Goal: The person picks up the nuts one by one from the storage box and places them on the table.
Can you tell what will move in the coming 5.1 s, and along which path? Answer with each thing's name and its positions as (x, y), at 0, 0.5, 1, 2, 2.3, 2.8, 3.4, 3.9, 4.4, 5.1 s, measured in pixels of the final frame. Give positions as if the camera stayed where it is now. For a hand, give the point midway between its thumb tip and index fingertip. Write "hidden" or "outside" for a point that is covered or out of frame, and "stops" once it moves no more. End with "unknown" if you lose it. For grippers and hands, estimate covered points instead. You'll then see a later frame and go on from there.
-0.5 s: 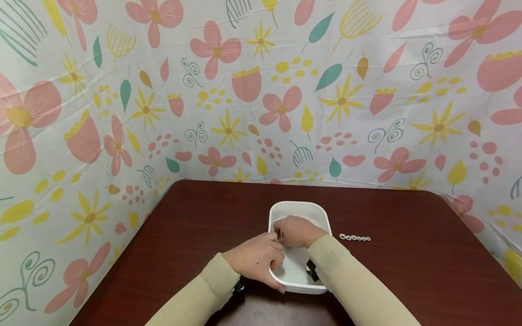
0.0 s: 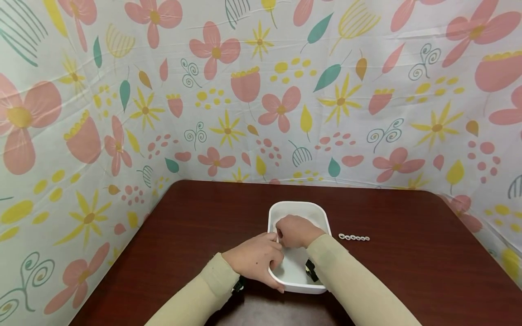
small silver nut: hidden hidden hidden (335, 216) (355, 222) (367, 229) (372, 237) (372, 238) (372, 238) hidden
right hand: (291, 239) (290, 232) (293, 224) (344, 217) (364, 224) (377, 230) (381, 238) (381, 239) (380, 237) (365, 230)

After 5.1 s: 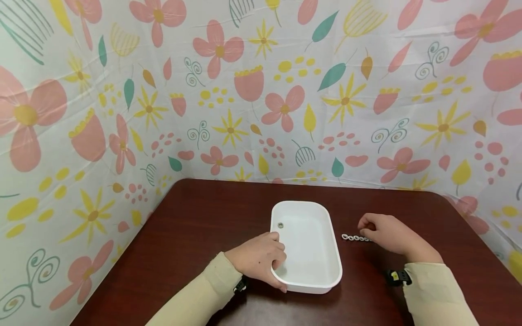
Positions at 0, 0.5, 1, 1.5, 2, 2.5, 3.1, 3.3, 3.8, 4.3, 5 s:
large silver nut: (281, 225) (281, 225) (281, 225) (281, 225) (281, 225) (278, 227) (277, 225) (281, 218) (306, 210) (334, 217) (336, 232)
right hand: (368, 231) (342, 225) (309, 217) (290, 223) (289, 228) (291, 231) (292, 225) (294, 220) (316, 213) (343, 219) (346, 234)

